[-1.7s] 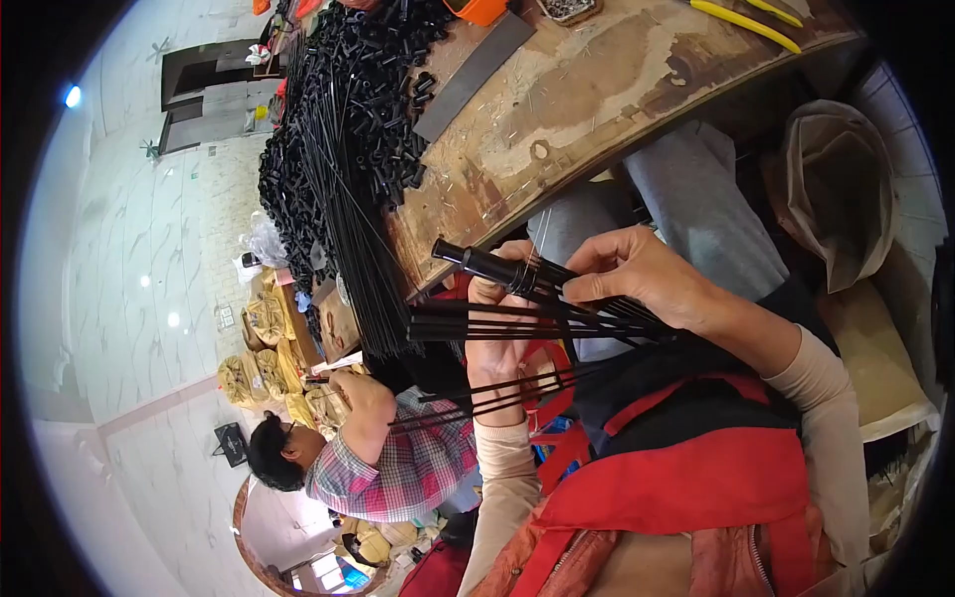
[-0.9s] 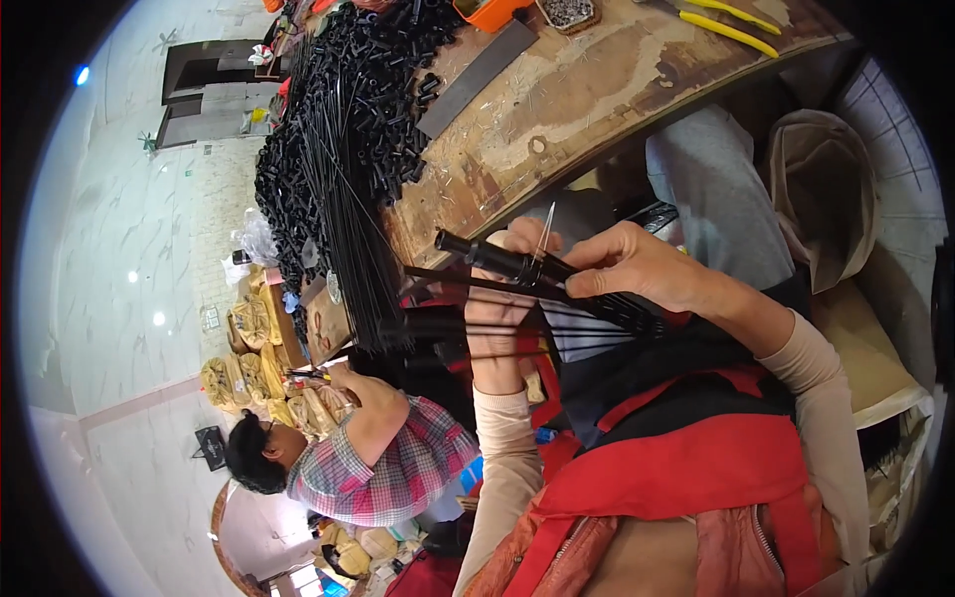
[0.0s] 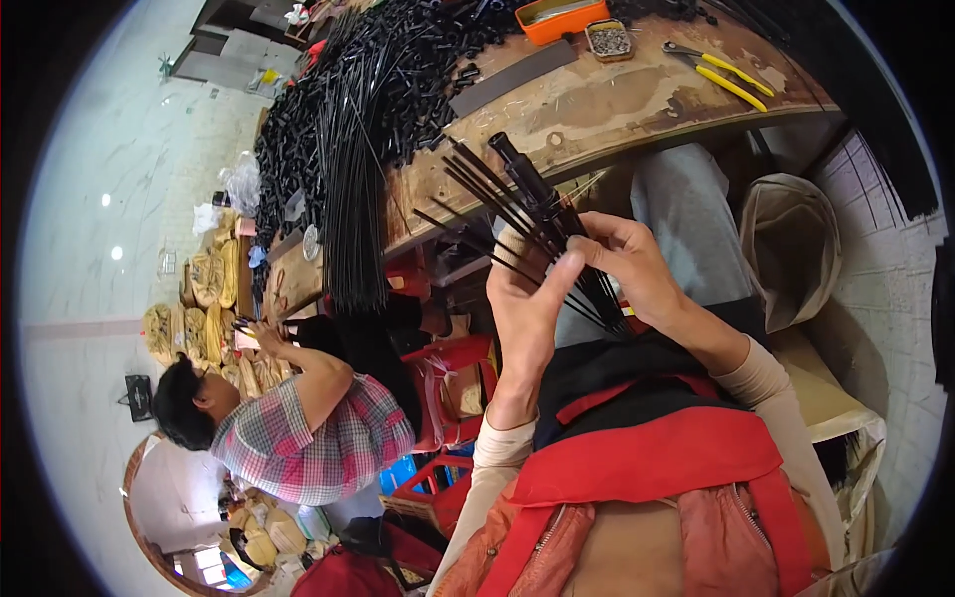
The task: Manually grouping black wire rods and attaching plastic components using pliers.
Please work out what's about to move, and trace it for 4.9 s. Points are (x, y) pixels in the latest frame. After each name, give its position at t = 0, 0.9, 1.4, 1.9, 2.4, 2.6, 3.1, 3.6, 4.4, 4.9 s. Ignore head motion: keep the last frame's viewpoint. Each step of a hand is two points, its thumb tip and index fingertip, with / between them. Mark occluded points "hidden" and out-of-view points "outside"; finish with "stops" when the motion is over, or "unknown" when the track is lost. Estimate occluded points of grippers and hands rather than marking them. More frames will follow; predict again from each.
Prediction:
bundle of black wire ribs: (585, 276) (589, 269) (604, 292) (612, 298) (616, 298) (619, 297) (611, 302) (615, 305) (621, 336) (618, 334)
long black plastic runner: (522, 173) (536, 160) (561, 167) (580, 174) (585, 176) (581, 183) (580, 189) (568, 184) (559, 193) (552, 183)
left hand: (563, 246)/(550, 212) (546, 227)/(548, 205) (530, 244)/(558, 205) (568, 234)/(559, 206) (574, 243)/(571, 188) (570, 240)/(564, 195) (580, 238)/(578, 210) (577, 231)/(569, 210) (562, 215)/(572, 218) (557, 202)/(567, 206)
right hand: (570, 245)/(555, 232) (583, 231)/(578, 228) (603, 234)/(592, 234) (610, 241)/(604, 249) (614, 246)/(603, 245) (612, 256)/(601, 252) (607, 256)/(593, 251) (600, 256)/(585, 250) (597, 269)/(581, 267) (594, 265)/(583, 272)

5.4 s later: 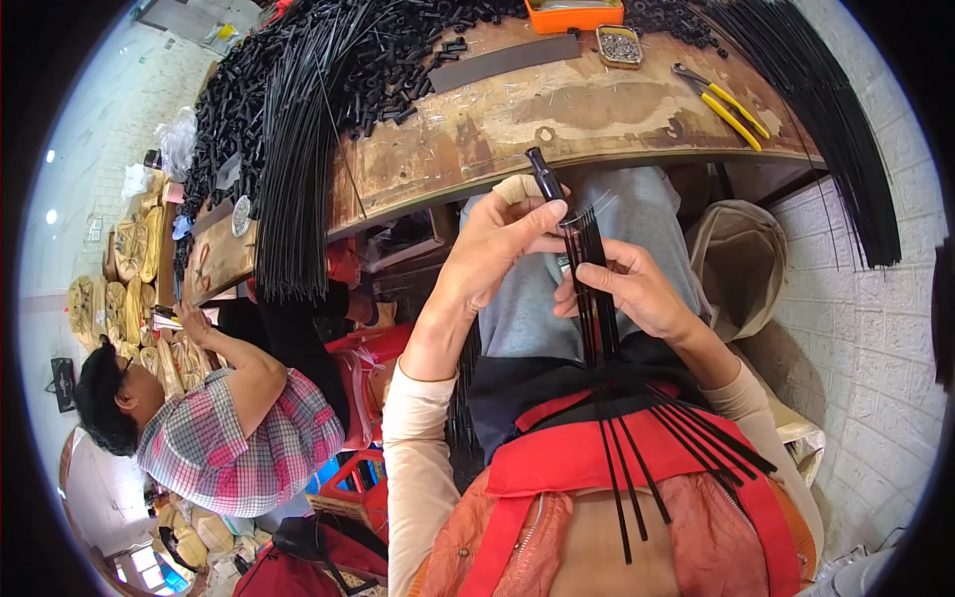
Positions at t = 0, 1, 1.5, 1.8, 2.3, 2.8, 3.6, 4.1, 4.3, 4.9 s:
long black plastic runner: (548, 181) (501, 226) (492, 234) (495, 257) (487, 266) (509, 260) (474, 141) (474, 224) (480, 233) (486, 243)
short black plastic notch piece: hidden (493, 123) (493, 123) (493, 123) (493, 123) (493, 123) (492, 125) (528, 208) (540, 221) (546, 243)
left hand: (555, 201)/(559, 197) (529, 198)/(555, 196) (553, 237)/(551, 225) (558, 245)/(552, 236) (552, 251)/(549, 243) (564, 266)/(556, 246) (493, 132)/(475, 114) (530, 216)/(534, 201) (533, 221)/(544, 213) (529, 225)/(547, 215)
right hand: (583, 270)/(568, 273) (587, 270)/(569, 273) (582, 268)/(566, 274) (577, 284)/(574, 281) (576, 291)/(572, 286) (580, 290)/(570, 280) (576, 289)/(580, 284) (577, 281)/(576, 277) stops

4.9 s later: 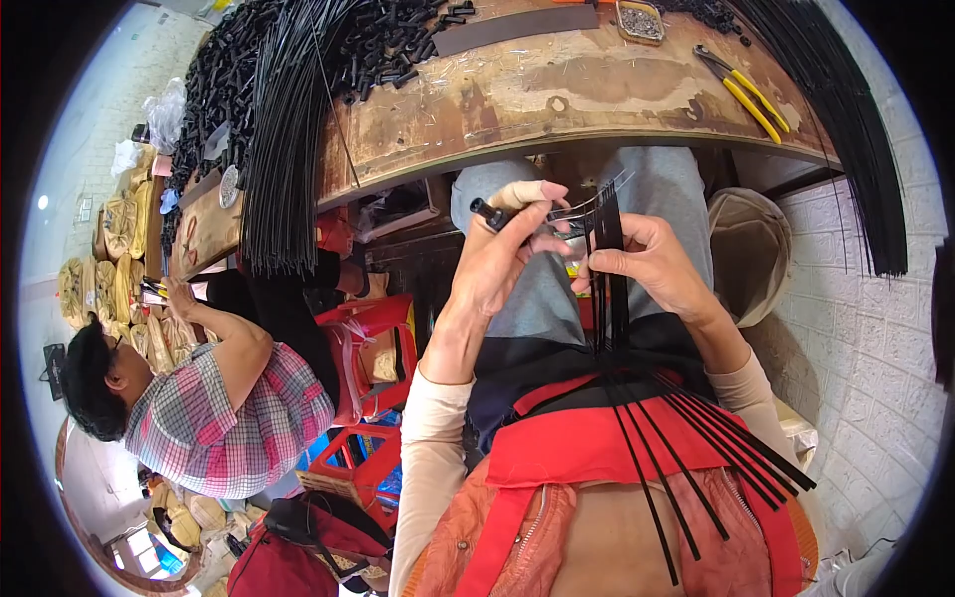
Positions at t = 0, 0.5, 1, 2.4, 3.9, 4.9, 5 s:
short black plastic notch piece: (557, 218) (543, 215) hidden (543, 192) (551, 190) stops
left hand: (539, 198)/(558, 188) (531, 187)/(561, 200) (540, 202)/(552, 211) (541, 202)/(543, 163) (546, 198)/(547, 159) (547, 199)/(543, 162) (546, 199)/(547, 168)

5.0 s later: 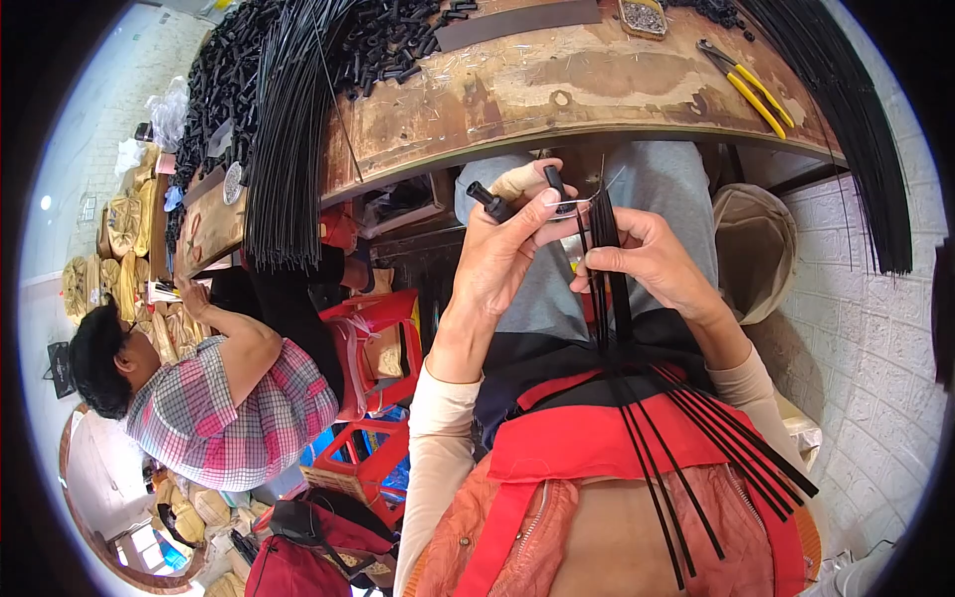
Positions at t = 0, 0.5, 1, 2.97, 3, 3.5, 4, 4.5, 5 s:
long black plastic runner: (489, 201) (488, 200) (481, 225) (505, 230) (506, 230) (503, 233) (505, 239) (516, 227) (493, 223)
short black plastic notch piece: (558, 188) (559, 195) (562, 193) (556, 203) (556, 202) (548, 211) (553, 214) (557, 206) (563, 197)
left hand: (549, 194)/(550, 162) (546, 199)/(555, 184) (548, 212)/(551, 184) (555, 231)/(557, 199) (556, 230)/(561, 200) (548, 233)/(561, 209) (550, 239)/(563, 214) (559, 229)/(565, 189) (534, 217)/(542, 185)
right hand: (590, 254)/(576, 237) (590, 252)/(577, 238) (589, 254)/(577, 238) (586, 258)/(572, 253) (586, 258)/(572, 252) (590, 256)/(578, 250) (589, 256)/(579, 261) (591, 252)/(564, 223) (595, 244)/(567, 222)

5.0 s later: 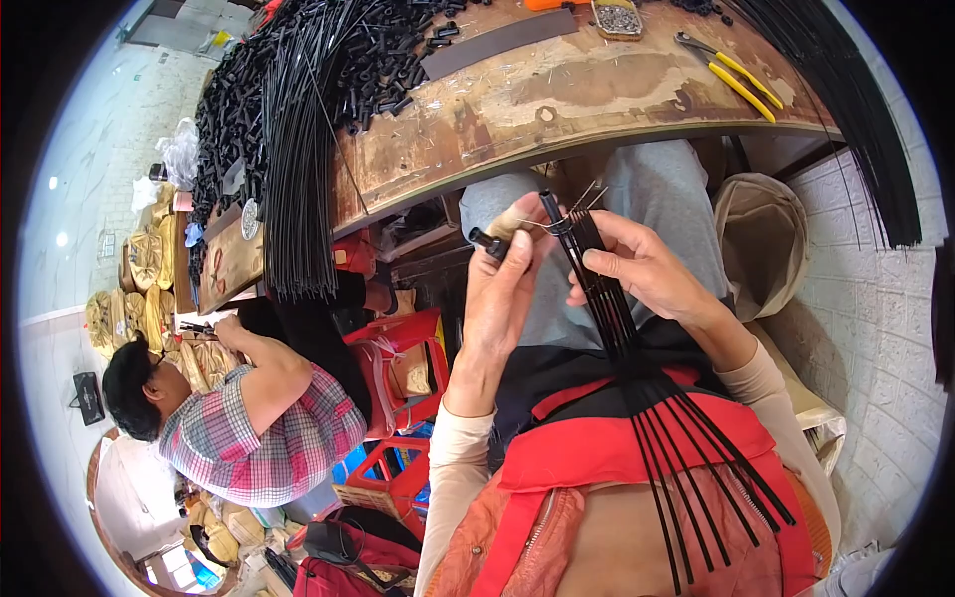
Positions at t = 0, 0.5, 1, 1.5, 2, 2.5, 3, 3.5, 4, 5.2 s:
long black plastic runner: (489, 243) (466, 253) (485, 268) (496, 271) (492, 169) (524, 177) stops
left hand: (526, 234)/(533, 202) (515, 229)/(515, 210) (536, 235)/(526, 236) (537, 235)/(525, 230) (501, 163)/(519, 136) (525, 189)/(522, 162) (534, 192)/(527, 164) (531, 188)/(520, 157) (537, 191)/(528, 159) (547, 190)/(526, 161)

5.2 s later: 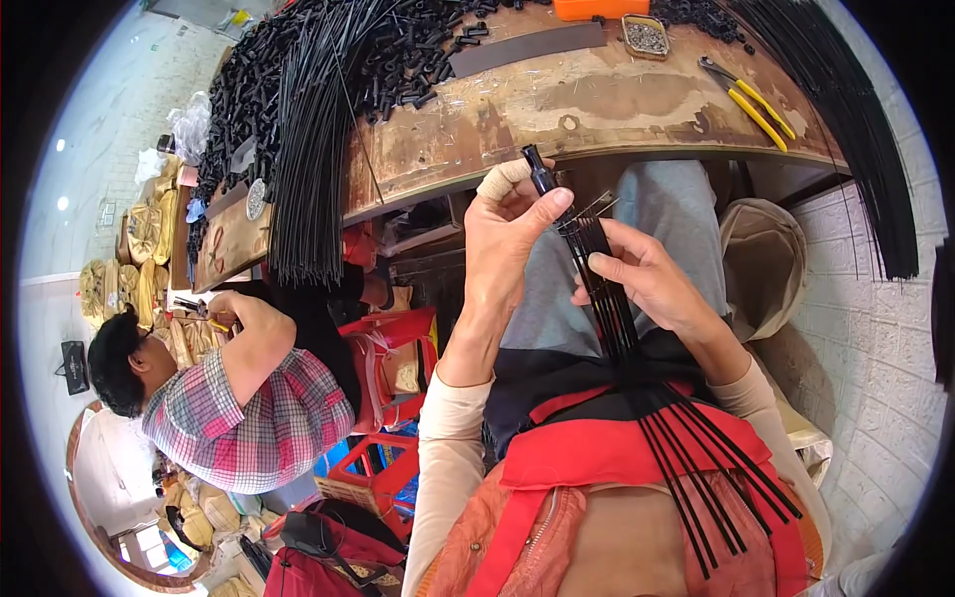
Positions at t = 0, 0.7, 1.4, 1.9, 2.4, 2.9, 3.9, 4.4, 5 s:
bundle of black wire ribs: (621, 343) (621, 344) (620, 342) (620, 342) (620, 342) (619, 340) (627, 343) (616, 321) (594, 293)
long black plastic runner: (545, 181) (547, 182) (546, 184) (550, 191) (548, 192) (550, 186) (553, 193) (531, 188) (512, 168)
left hand: (567, 196)/(548, 166) (562, 193)/(550, 163) (565, 196)/(548, 173) (547, 244)/(538, 223) (545, 238)/(536, 232) (560, 236)/(545, 228) (563, 245)/(550, 201) (547, 246)/(532, 209) (538, 216)/(527, 181)
right hand: (593, 257)/(574, 242) (592, 254)/(573, 238) (593, 254)/(572, 234) (596, 256)/(573, 239) (596, 258)/(573, 240) (592, 258)/(569, 240) (594, 258)/(567, 235) (589, 255)/(565, 232) (576, 242)/(568, 231)

